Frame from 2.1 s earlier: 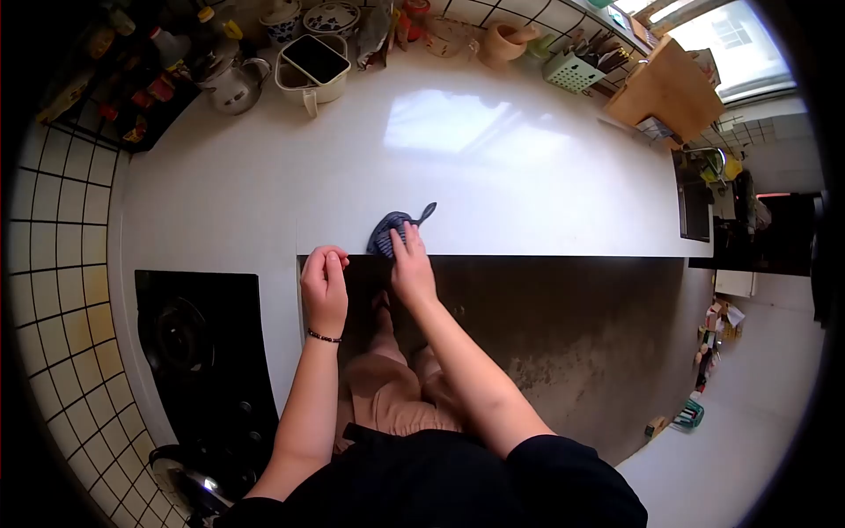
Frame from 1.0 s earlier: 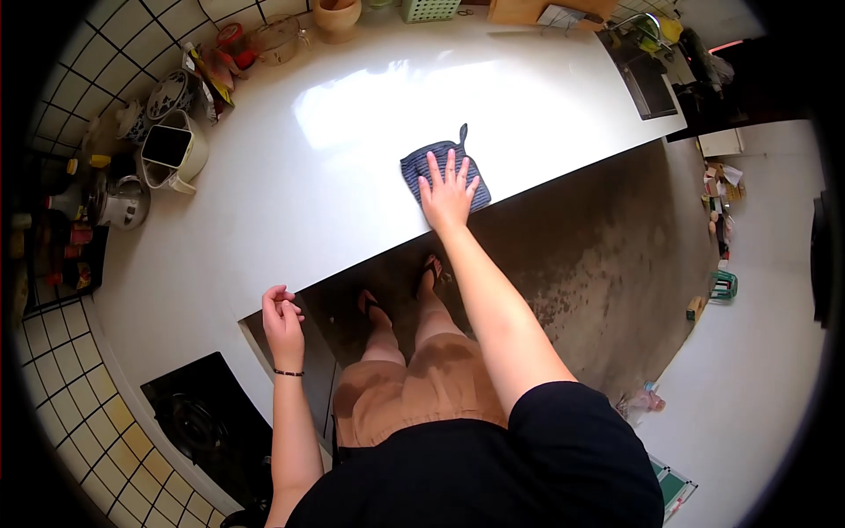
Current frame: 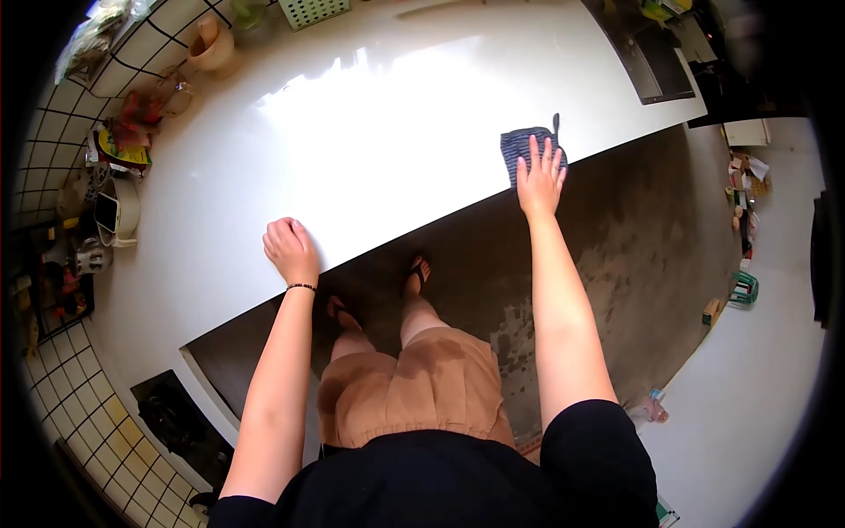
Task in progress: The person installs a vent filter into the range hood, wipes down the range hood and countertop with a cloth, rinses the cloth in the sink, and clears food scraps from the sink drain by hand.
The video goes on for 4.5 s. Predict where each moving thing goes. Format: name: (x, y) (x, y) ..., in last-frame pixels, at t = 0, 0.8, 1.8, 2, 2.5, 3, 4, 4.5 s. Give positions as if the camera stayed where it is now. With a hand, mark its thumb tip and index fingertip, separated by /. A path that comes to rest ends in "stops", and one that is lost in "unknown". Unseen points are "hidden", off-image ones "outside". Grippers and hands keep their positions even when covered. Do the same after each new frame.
dark blue striped cloth: (531, 154) (406, 175) (365, 161) (484, 141) (340, 66) (316, 128) (178, 225) (189, 253)
left hand: (296, 223)/(293, 224) (299, 225)/(295, 225) (302, 227)/(297, 226) (302, 226)/(296, 226) (302, 226)/(296, 225) (303, 227)/(295, 224) (159, 321)/(164, 318) (138, 315)/(144, 314)
right hand: (520, 159)/(534, 136) (385, 202)/(382, 158) (353, 188)/(342, 150) (468, 148)/(476, 115) (312, 80)/(320, 49) (310, 149)/(293, 122) (175, 239)/(164, 211) (197, 275)/(178, 251)

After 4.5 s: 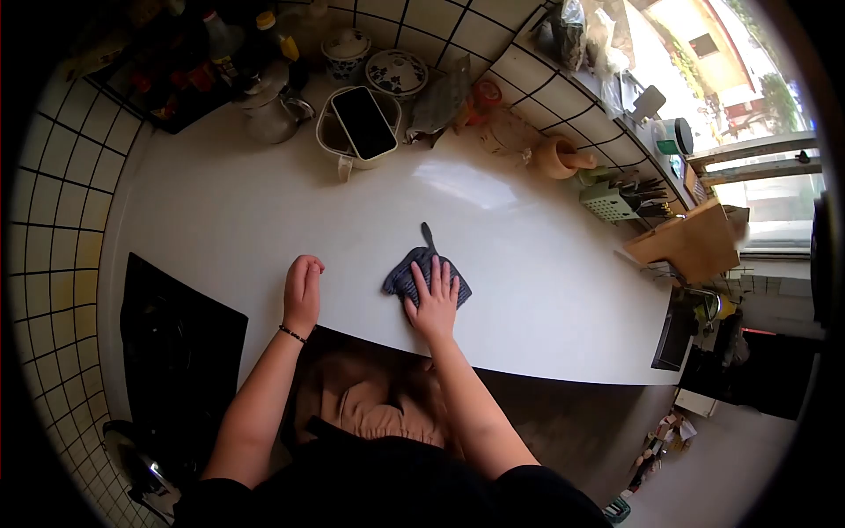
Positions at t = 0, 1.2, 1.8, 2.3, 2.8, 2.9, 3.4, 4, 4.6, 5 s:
dark blue striped cloth: (426, 279) (476, 315) (566, 357) (608, 363) (636, 350) (639, 348) (652, 360) (660, 369) (672, 371) (678, 369)
left hand: (315, 266)/(319, 270) (447, 341)/(472, 305) (545, 381)/(569, 347) (592, 384)/(611, 356) unknown
right hand: (410, 296)/(417, 264) (452, 344)/(487, 325) (543, 379)/(573, 368) (589, 380)/(609, 372) (622, 365)/(637, 357) (628, 363)/(642, 355) (640, 374)/(654, 368) (651, 379)/(663, 370) (665, 382)/(675, 373) (672, 381)/(680, 370)

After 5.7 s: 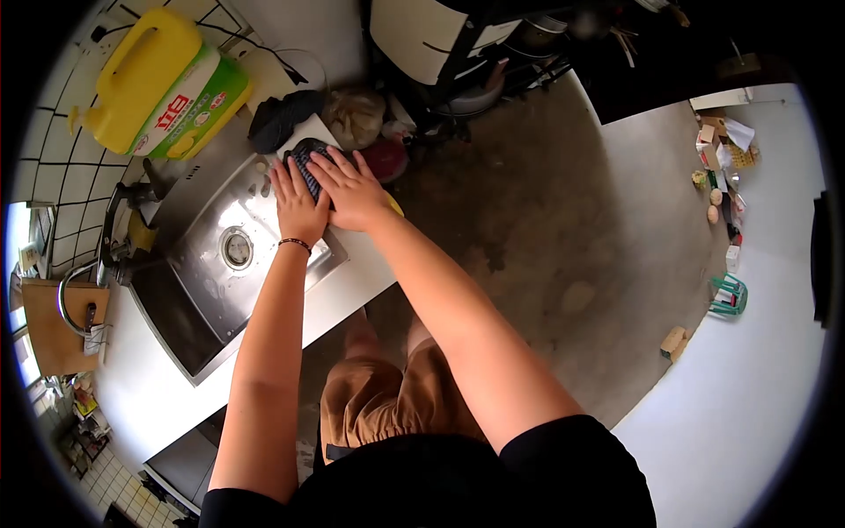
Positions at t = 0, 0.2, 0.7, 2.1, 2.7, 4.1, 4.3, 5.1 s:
dark blue striped cloth: (312, 164) (315, 167) (300, 223) (195, 293) (184, 294) (188, 288) (189, 294) (199, 283)
left hand: (326, 186)/(290, 159) (323, 191)/(292, 167) (300, 251)/(286, 230) (170, 277)/(194, 266) (163, 289)/(182, 275) (174, 271)/(182, 256) (168, 273)/(172, 262) (176, 252)/(192, 257)
right hand: (322, 201)/(313, 163) (327, 203)/(315, 168) (306, 264)/(295, 234) (179, 282)/(184, 268) (172, 285)/(179, 271) (179, 293)/(179, 280) (183, 298)/(187, 288) (196, 290)/(203, 295)

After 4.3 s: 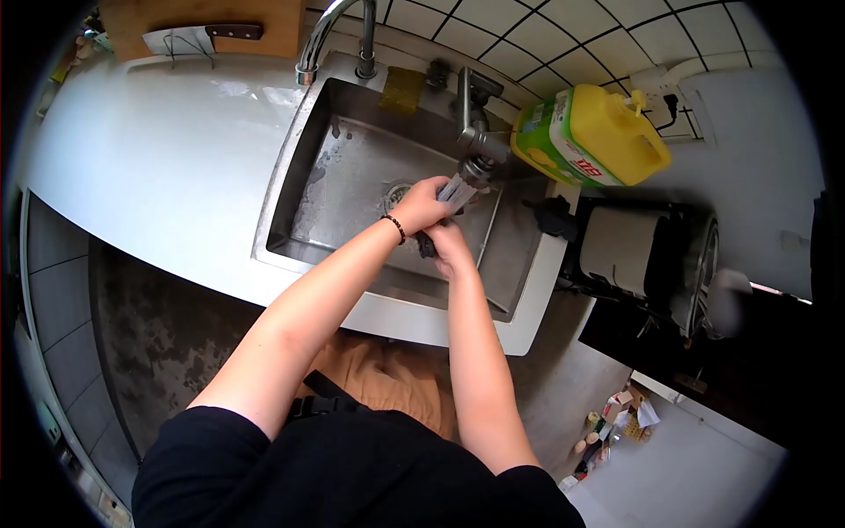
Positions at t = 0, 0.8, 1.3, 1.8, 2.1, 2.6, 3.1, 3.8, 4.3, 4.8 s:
dark blue striped cloth: (432, 230) (431, 227) (433, 194) (421, 204) (403, 216) (420, 266) (495, 263) (513, 273) (512, 280) (470, 297)
metal faucet lever: hidden hidden hidden (503, 142) (498, 125) stops
left hand: (458, 206)/(455, 195) (457, 191)/(448, 203) (436, 190)/(450, 198) (432, 195)/(440, 205) (414, 218)/(408, 234) (444, 273)/(433, 271) (487, 295)/(477, 282) (497, 285)/(489, 278) (504, 299)/(498, 268) (462, 300)/(460, 285)
right hand: (414, 218)/(416, 212) (414, 222)/(417, 233) (422, 217)/(443, 198) (504, 160)/(511, 150) (497, 121)/(502, 119) (421, 244)/(415, 240) (503, 247)/(494, 237) (542, 239)/(531, 269) (538, 255)/(525, 262) (487, 299)/(487, 285)

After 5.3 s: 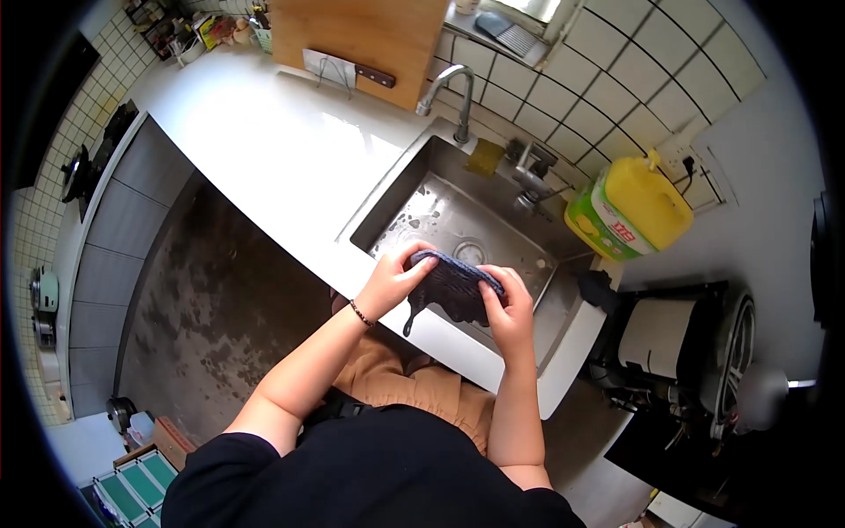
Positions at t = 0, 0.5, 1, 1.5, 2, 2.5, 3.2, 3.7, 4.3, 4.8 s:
dark blue striped cloth: (452, 285) (244, 159) (245, 128) (349, 134) (330, 155) (380, 127) (289, 171) (374, 267) (521, 375) (547, 369)
left hand: (436, 261)/(436, 257) (247, 145)/(244, 144) (266, 128)/(253, 116) (372, 170)/(378, 140) (338, 187)/(351, 161) (398, 150)/(406, 127) (295, 198)/(306, 170) (387, 299)/(399, 268) (517, 362)/(522, 352) (440, 295)/(439, 286)
right hand: (484, 285)/(484, 272) (263, 177)/(260, 164) (297, 180)/(307, 167) (317, 190)/(326, 181) (344, 220)/(353, 213) (344, 228)/(349, 221) (350, 242)/(355, 234) (405, 342)/(408, 333) (497, 411)/(512, 405) (526, 376)/(547, 361)

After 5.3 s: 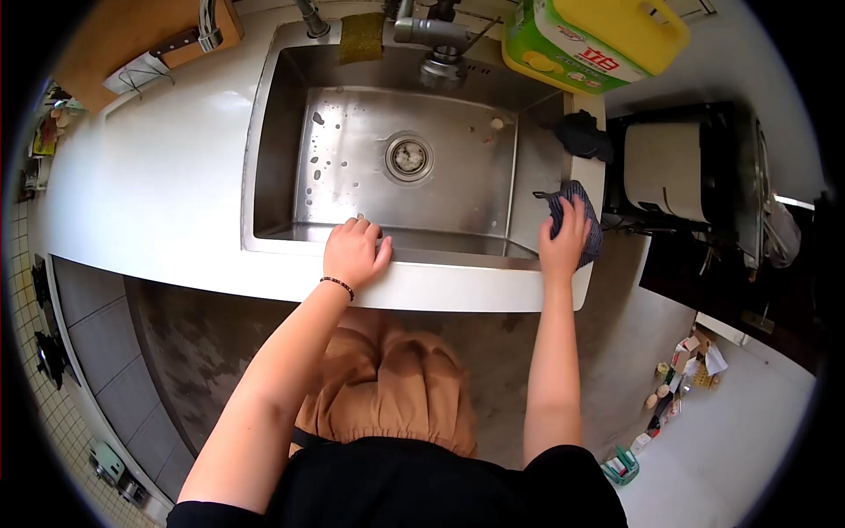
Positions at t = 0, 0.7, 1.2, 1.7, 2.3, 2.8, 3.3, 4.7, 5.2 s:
dark blue striped cloth: (574, 222) (554, 209) stops
right hand: (551, 219)/(562, 200) (421, 169)/(414, 163) (404, 168)/(409, 162) (409, 162)/(415, 162) (407, 167)/(410, 156) (404, 173)/(406, 164) (404, 167)/(412, 163) (410, 164)/(405, 163) (412, 169)/(413, 170)

